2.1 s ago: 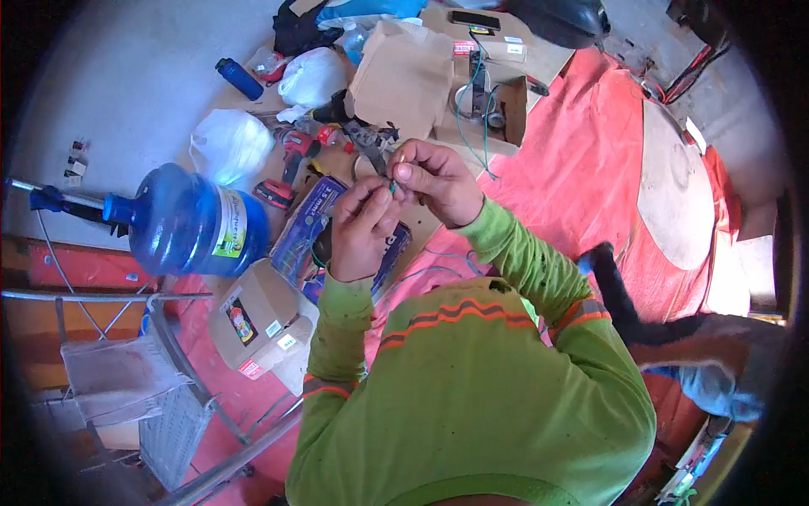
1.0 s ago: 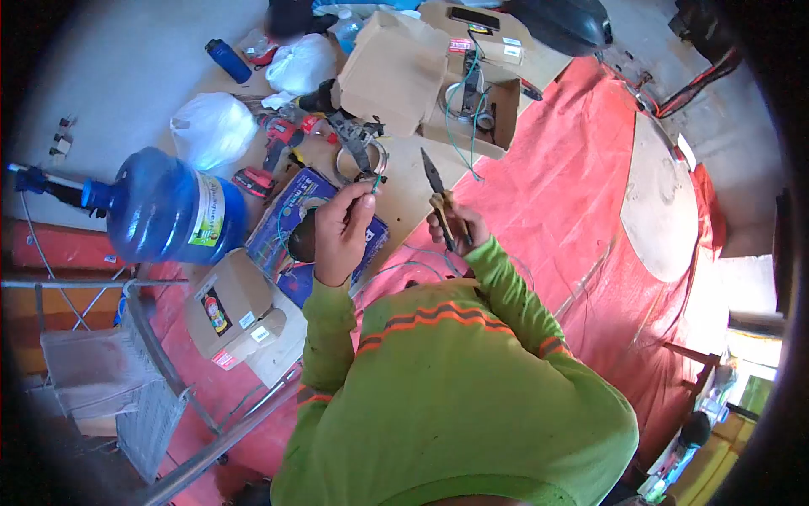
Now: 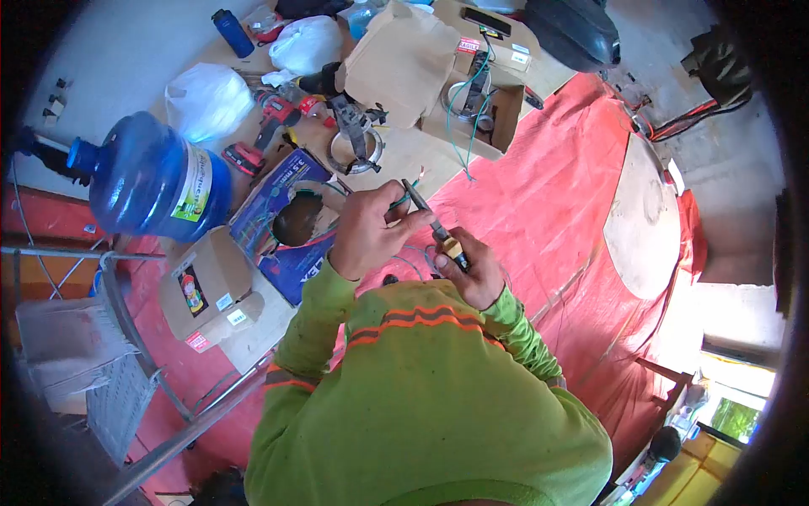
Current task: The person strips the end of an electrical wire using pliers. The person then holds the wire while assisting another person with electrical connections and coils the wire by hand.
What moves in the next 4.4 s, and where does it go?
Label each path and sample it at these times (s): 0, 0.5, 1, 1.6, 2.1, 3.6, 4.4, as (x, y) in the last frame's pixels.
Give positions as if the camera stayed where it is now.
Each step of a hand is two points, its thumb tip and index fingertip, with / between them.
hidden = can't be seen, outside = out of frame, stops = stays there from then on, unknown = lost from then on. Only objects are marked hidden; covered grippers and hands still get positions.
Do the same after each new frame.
yellow-handled long-nose pliers: (440, 231) (435, 216) (450, 217) (437, 225) (418, 225) (395, 231) (411, 216)
green electrical wire: (404, 196) (402, 189) (384, 182) (393, 196) (397, 209) (365, 234) (379, 214)
left hand: (428, 215)/(397, 215) (431, 199)/(392, 216) (393, 198)/(386, 194) (383, 211)/(383, 199) (392, 216)/(390, 207) (373, 238)/(370, 232) (387, 214)/(383, 215)
right hand: (436, 260)/(441, 249) (431, 256)/(424, 244) (444, 250)/(436, 233) (436, 255)/(432, 243) (422, 263)/(405, 243) (405, 250)/(406, 228) (410, 233)/(417, 221)

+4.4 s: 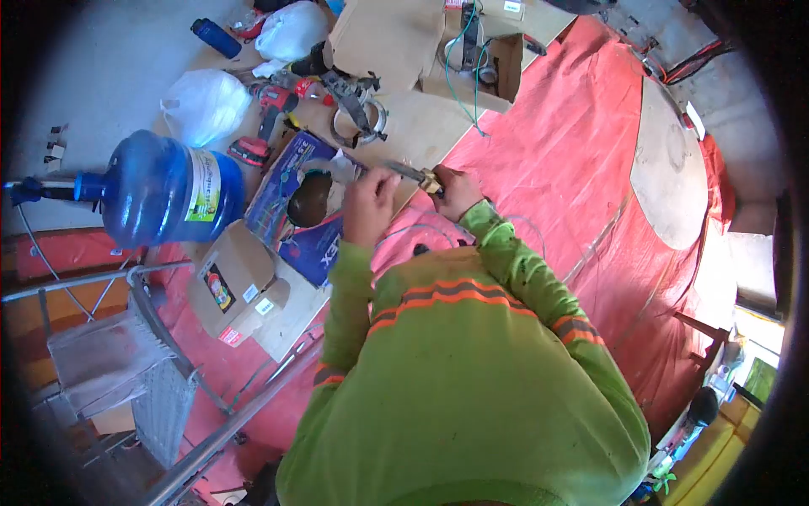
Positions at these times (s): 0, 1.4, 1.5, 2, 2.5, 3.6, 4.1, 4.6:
yellow-handled long-nose pliers: (421, 178) (453, 208) (461, 213) (444, 215) (421, 203) (431, 182) (432, 197) (438, 206)
green electrical wire: (384, 181) (376, 178) (376, 179) (363, 184) (358, 189) (358, 174) (397, 182) (408, 194)
left hand: (393, 179)/(389, 181) (371, 185)/(375, 183) (372, 185)/(375, 182) (356, 190)/(363, 182) (348, 199)/(357, 193) (353, 185)/(358, 182) (393, 189)/(388, 185) (415, 197)/(407, 193)
right hand: (422, 196)/(428, 183) (459, 222)/(464, 220) (453, 233)/(462, 232) (443, 245)/(432, 227) (430, 231)/(432, 215) (431, 217)/(420, 209) (436, 228)/(426, 216) (439, 232)/(444, 225)

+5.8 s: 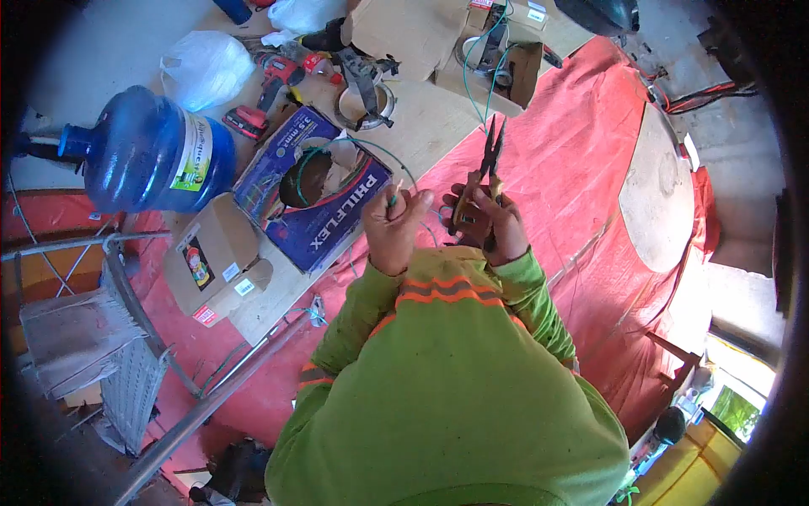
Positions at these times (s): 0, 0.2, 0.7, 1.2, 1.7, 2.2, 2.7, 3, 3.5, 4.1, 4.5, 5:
yellow-handled long-nose pliers: (485, 175) (468, 180) (453, 189) (443, 199) (424, 210) (437, 210) (464, 197) (462, 191) (471, 158) (460, 169) (448, 182) (458, 174)
green electrical wire: (393, 200) (371, 192) (354, 183) (360, 178) (363, 191) (375, 218) (423, 163) (438, 147) (419, 174) (389, 192) (380, 205) (395, 145)
left hand: (428, 195)/(396, 217) (414, 194)/(374, 212) (357, 188)/(356, 199) (353, 187)/(359, 180) (357, 203)/(362, 195) (373, 227)/(381, 215) (426, 168)/(424, 168) (437, 153)/(436, 152) (415, 185)/(422, 193) (385, 205)/(397, 208) (390, 216)/(400, 215) (397, 160)/(396, 148)
right hand: (477, 190)/(469, 177) (466, 206)/(453, 194) (455, 218)/(441, 206) (443, 233)/(435, 216) (436, 242)/(435, 210) (453, 233)/(447, 202) (463, 221)/(473, 215) (451, 211)/(458, 213) (469, 201)/(464, 190) (470, 184)/(473, 156) (463, 191)/(463, 163) (458, 201)/(464, 172)

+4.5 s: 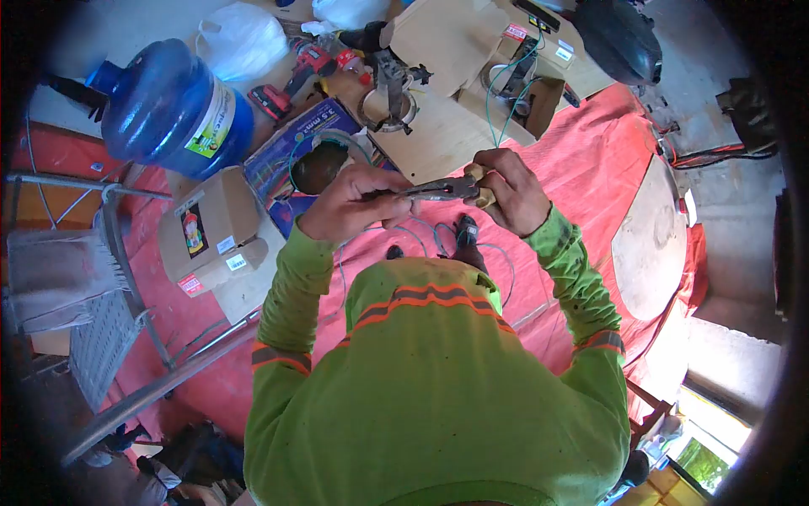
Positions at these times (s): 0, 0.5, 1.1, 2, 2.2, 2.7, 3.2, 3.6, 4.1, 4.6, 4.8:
yellow-handled long-nose pliers: (461, 188) (471, 185) (475, 189) (462, 188) (456, 194) (464, 189) (458, 187) (452, 194) (458, 193) (446, 184) (441, 177)
green electrical wire: (399, 195) (421, 145) (442, 170) (418, 158) (417, 141) (430, 155) (405, 178) (407, 146) (425, 152) (391, 178) (387, 161)
left hand: (408, 206)/(416, 208) (420, 159)/(422, 148) (438, 175)/(443, 174) (414, 174)/(419, 163) (409, 153)/(417, 143) (427, 165)/(432, 164) (405, 188)/(412, 196) (404, 160)/(406, 149) (418, 156)/(422, 152) (386, 188)/(398, 183) (387, 168)/(392, 171)
right hand: (474, 200)/(478, 174) (466, 209)/(476, 183) (472, 215)/(480, 185) (452, 212)/(470, 191) (442, 215)/(457, 202) (454, 215)/(467, 191) (460, 199)/(474, 182) (437, 219)/(455, 198) (446, 223)/(447, 206) (450, 200)/(462, 180) (440, 203)/(452, 178)

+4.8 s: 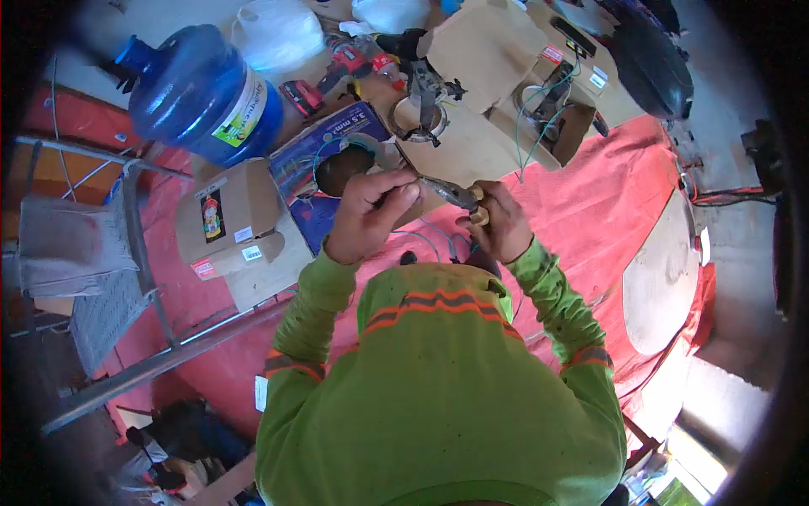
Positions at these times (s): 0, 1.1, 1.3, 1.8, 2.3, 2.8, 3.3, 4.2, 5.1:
yellow-handled long-nose pliers: (465, 200) (503, 147) (482, 142) (480, 142) (539, 164) (546, 157) (558, 158) (540, 162) (543, 155)
green electrical wire: (415, 181) (476, 164) (492, 163) (513, 166) (447, 145) (468, 120) (476, 131) (462, 139) (496, 124)
left hand: (414, 188)/(419, 192) (478, 146)/(473, 134) (508, 174)/(509, 165) (587, 192)/(585, 190) (515, 162)/(511, 154) (509, 136)/(507, 132) (520, 136)/(517, 131) (506, 150)/(500, 146) (524, 143)/(525, 139)
right hand: (460, 225)/(475, 202) (497, 172)/(499, 157) (481, 166)/(481, 147) (486, 159)/(482, 159) (544, 184)/(522, 183) (551, 193)/(534, 168) (557, 188)/(555, 177) (540, 188)/(537, 170) (538, 179)/(538, 153)

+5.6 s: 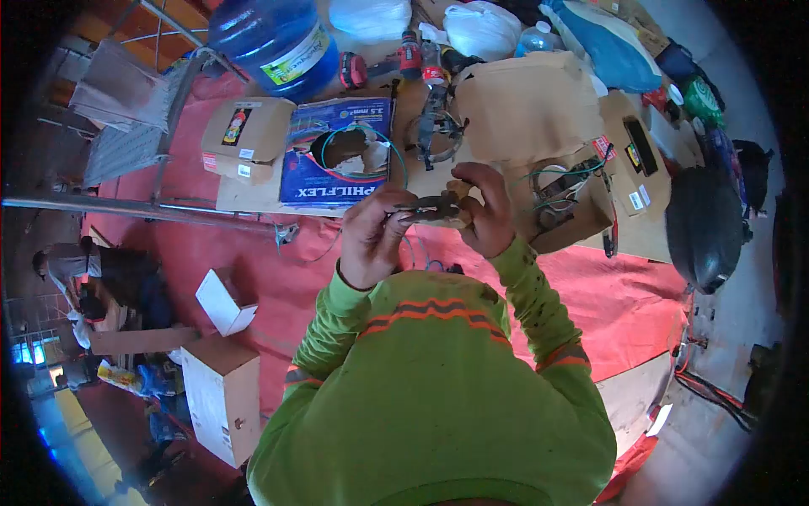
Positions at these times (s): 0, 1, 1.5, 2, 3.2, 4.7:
yellow-handled long-nose pliers: (442, 207) (439, 197) (470, 206) (450, 191) stops
green electrical wire: (406, 178) (397, 169) (358, 170) (373, 146) hidden hidden
left hand: (410, 211)/(409, 206) (400, 201)/(402, 198) (375, 160)/(373, 156) (365, 180)/(375, 170) (243, 248)/(248, 242) (181, 167)/(179, 163)
right hand: (450, 214)/(458, 199) (440, 210)/(445, 190) (446, 223)/(451, 222) (418, 207)/(443, 194) (309, 347)/(316, 346) (308, 332)/(314, 332)

